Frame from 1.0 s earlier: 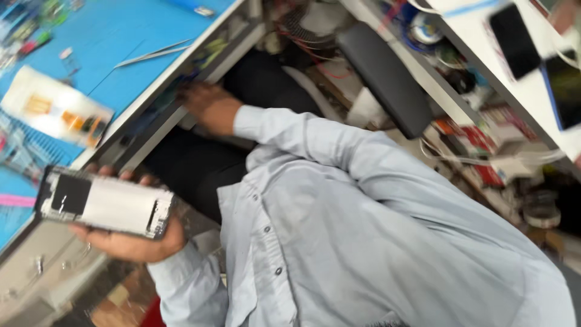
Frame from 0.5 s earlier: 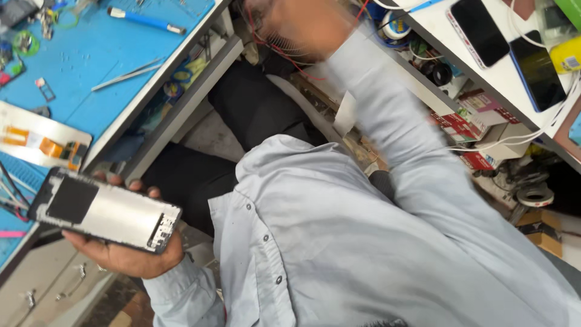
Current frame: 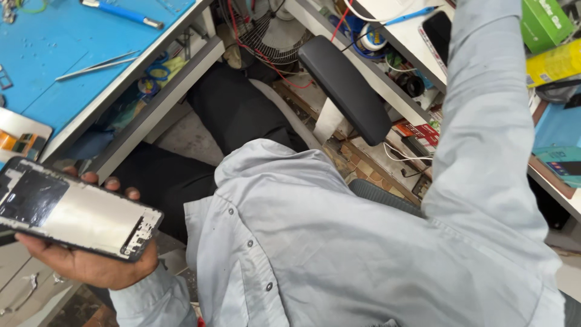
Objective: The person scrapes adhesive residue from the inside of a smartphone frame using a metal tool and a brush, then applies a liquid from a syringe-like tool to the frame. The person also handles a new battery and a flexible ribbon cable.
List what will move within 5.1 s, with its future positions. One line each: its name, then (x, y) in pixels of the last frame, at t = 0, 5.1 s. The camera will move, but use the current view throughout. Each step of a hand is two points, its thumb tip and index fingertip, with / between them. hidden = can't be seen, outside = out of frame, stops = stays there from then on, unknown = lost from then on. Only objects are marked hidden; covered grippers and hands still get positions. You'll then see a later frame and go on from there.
black smartphone frame with silver plate: (77, 209) (119, 140)
left hand: (29, 245)/(76, 187) (71, 132)/(132, 124)

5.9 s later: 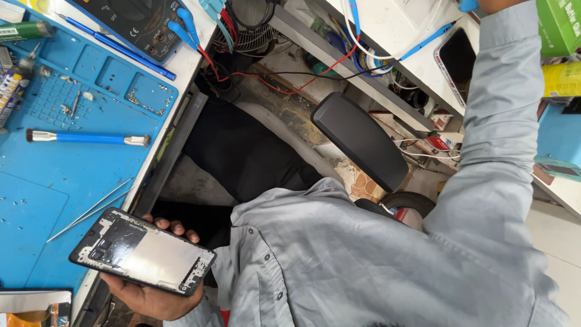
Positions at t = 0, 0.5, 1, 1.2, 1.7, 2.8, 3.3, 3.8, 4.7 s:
black smartphone frame with silver plate: (143, 252) (143, 253) (145, 253) (147, 253) (156, 293) (242, 315) (243, 325) outside outside
blue rotary tool with thin metal shaft: hidden hidden (477, 32) (346, 119) (307, 228) (318, 259) (327, 244) (368, 212) (362, 216)
left hand: (99, 276)/(152, 228) (103, 277)/(153, 229) (105, 274)/(153, 228) (102, 270)/(153, 226) (110, 324)/(155, 266) outside/(236, 293) outside/(244, 303) outside/(305, 314) outside/(308, 317)

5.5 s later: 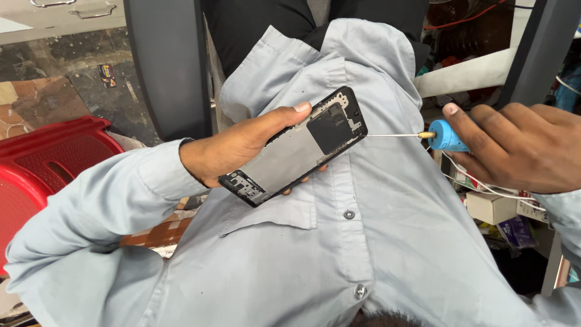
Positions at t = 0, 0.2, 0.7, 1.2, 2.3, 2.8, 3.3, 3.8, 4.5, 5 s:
blue rotary tool with thin metal shaft: (451, 135) (445, 139) (442, 138) (424, 142) (419, 142) (422, 138) (423, 142) (421, 141) (419, 139) (412, 147)
left hand: (304, 106)/(333, 147) (305, 107)/(333, 146) (310, 108)/(337, 147) (317, 106)/(336, 154) stops
right hand: (452, 155)/(452, 108) (445, 153)/(443, 106) (440, 158)/(430, 112) (437, 158)/(413, 115) (426, 157)/(409, 111) (430, 152)/(415, 109) (430, 155)/(412, 113) (432, 158)/(409, 116) (429, 158)/(411, 115) (424, 156)/(398, 118)

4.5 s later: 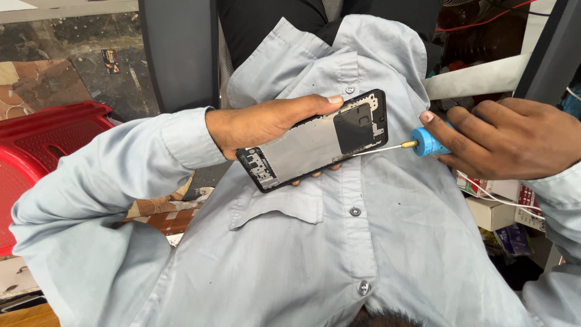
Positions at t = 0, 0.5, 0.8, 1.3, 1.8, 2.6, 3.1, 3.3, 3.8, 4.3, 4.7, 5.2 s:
black smartphone frame with silver plate: (313, 142) (313, 141) (313, 142) (334, 121) (388, 62) outside outside outside hidden hidden hidden outside
blue rotary tool with thin metal shaft: (432, 141) (424, 148) (419, 149) (423, 141) (438, 118) (417, 89) (406, 87) (406, 86) (399, 99) (387, 95) (402, 92) (409, 99)
left hand: (337, 100)/(352, 150) (338, 99)/(351, 150) (339, 102)/(346, 155) (360, 80)/(379, 94) outside/(442, 40) outside outside outside unknown
right hand: (440, 160)/(426, 116) (435, 158)/(412, 118) (429, 162)/(404, 123) (429, 156)/(418, 111) (435, 140)/(432, 93) (410, 109)/(425, 42) (399, 108)/(415, 30) (394, 106)/(413, 27) (379, 125)/(385, 43) (369, 127)/(364, 32) (373, 130)/(383, 14) (376, 137)/(399, 2)

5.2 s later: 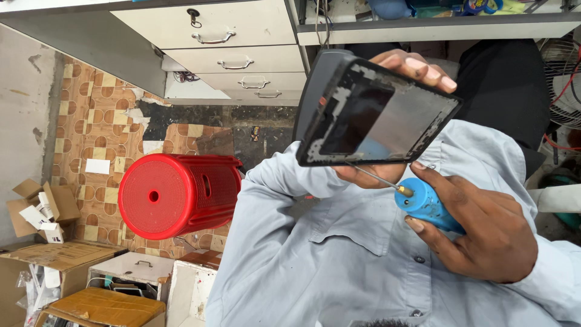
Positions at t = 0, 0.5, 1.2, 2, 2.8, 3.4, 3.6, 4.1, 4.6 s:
black smartphone frame with silver plate: (379, 116) (408, 128) (402, 89) (418, 106) (479, 134) (472, 142) (470, 141) (462, 141) (448, 125)
blue rotary tool with thin metal shaft: (425, 205) (431, 210) (440, 191) (429, 197) outside outside outside outside outside
left hand: (330, 170)/(394, 77) (347, 136)/(423, 70) (335, 126)/(418, 52) (396, 129)/(433, 54) (428, 91)/(503, 123) (432, 101)/(501, 129) (428, 104)/(500, 131) (413, 98)/(498, 129) (388, 104)/(480, 115)
right hand: (410, 221)/(418, 166) (421, 233)/(426, 169) (427, 206)/(437, 150) (417, 217)/(428, 156) (565, 170)/outside outside outside outside outside

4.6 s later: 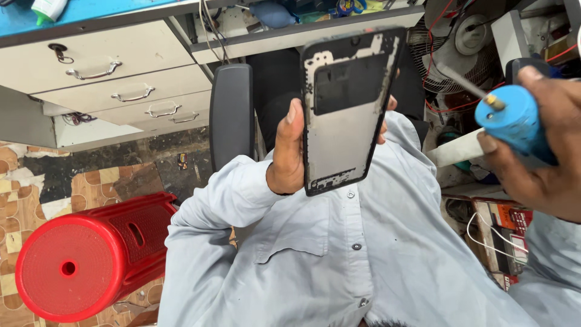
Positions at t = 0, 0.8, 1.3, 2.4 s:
black smartphone frame with silver plate: (348, 113) (359, 109) (336, 103) (328, 115)
blue rotary tool with thin metal shaft: (514, 120) (440, 136) (388, 152) (382, 167)
left hand: (287, 104)/(371, 97) (303, 95)/(379, 96) (299, 164)/(353, 61) (301, 190)/(333, 71)
right hand: (493, 133)/(529, 74) (432, 146)/(446, 98) (380, 164)/(386, 112) (375, 183)/(378, 133)

